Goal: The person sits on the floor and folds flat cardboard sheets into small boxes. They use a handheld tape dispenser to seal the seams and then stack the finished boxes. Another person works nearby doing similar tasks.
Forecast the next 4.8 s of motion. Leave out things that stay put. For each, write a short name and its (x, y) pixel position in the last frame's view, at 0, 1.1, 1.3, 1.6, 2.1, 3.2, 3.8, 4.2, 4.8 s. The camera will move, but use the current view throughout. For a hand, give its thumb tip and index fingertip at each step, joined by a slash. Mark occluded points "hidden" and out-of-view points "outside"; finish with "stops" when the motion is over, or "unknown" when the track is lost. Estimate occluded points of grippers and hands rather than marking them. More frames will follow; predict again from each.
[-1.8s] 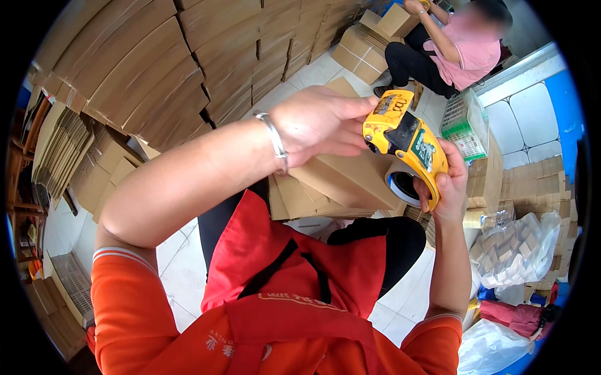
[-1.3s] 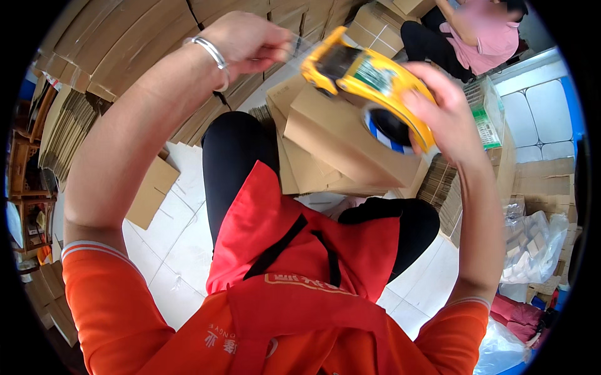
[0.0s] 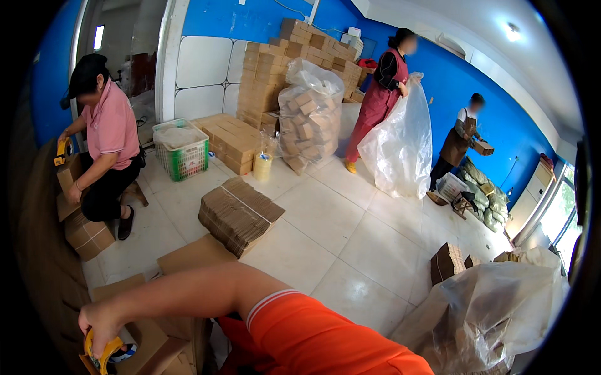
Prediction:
yellow tape dispenser: (103, 352) (167, 286) (170, 284) (194, 275) (174, 289) (193, 263) (88, 323) hidden (79, 313)
small folded cardboard box: (155, 345) (132, 334) (128, 337) (133, 340) (132, 341) (135, 344) hidden hidden hidden
left hand: (131, 341)/(123, 328) (143, 362)/(92, 304) (170, 341)/(125, 285) (171, 346)/(148, 299) (180, 342)/(168, 319) (173, 311)/(154, 288) unknown
right hand: (105, 357)/(98, 343) (176, 279)/(165, 272) (182, 277)/(170, 271) (200, 270)/(192, 265) (179, 293)/(176, 283) (200, 255)/(189, 252) (122, 355)/(120, 353) unknown

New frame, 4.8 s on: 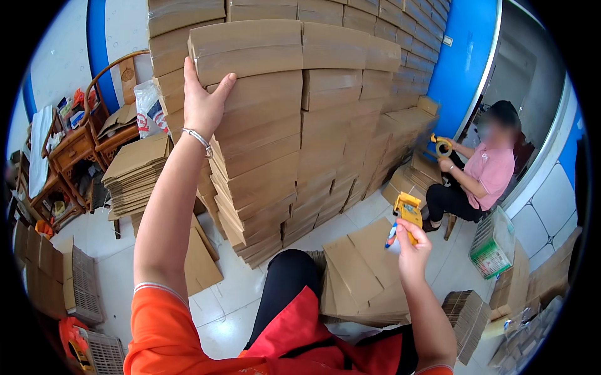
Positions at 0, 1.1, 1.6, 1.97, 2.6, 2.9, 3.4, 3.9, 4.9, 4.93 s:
yellow tape dispenser: (406, 217) (409, 270) (409, 273) (414, 270) (456, 293) (456, 318) (425, 338) stops
small folded cardboard box: (246, 49) (283, 46) (283, 46) (283, 46) hidden hidden hidden hidden hidden hidden
left hand: (235, 76)/(187, 62) (374, 97)/(383, 69) (375, 102)/(385, 75) (390, 258)/(402, 226) (387, 286)/(382, 261) (415, 314)/(423, 276) (410, 319)/(424, 301) (408, 311)/(417, 295) (404, 334)/(423, 307) (404, 333)/(423, 307)
right hand: (400, 226)/(397, 221) (402, 285)/(401, 282) (402, 292)/(401, 288) (402, 291)/(405, 284) (478, 297)/(471, 289) (474, 332)/(471, 333) (441, 352)/(435, 362) (434, 358)/(431, 369) stops

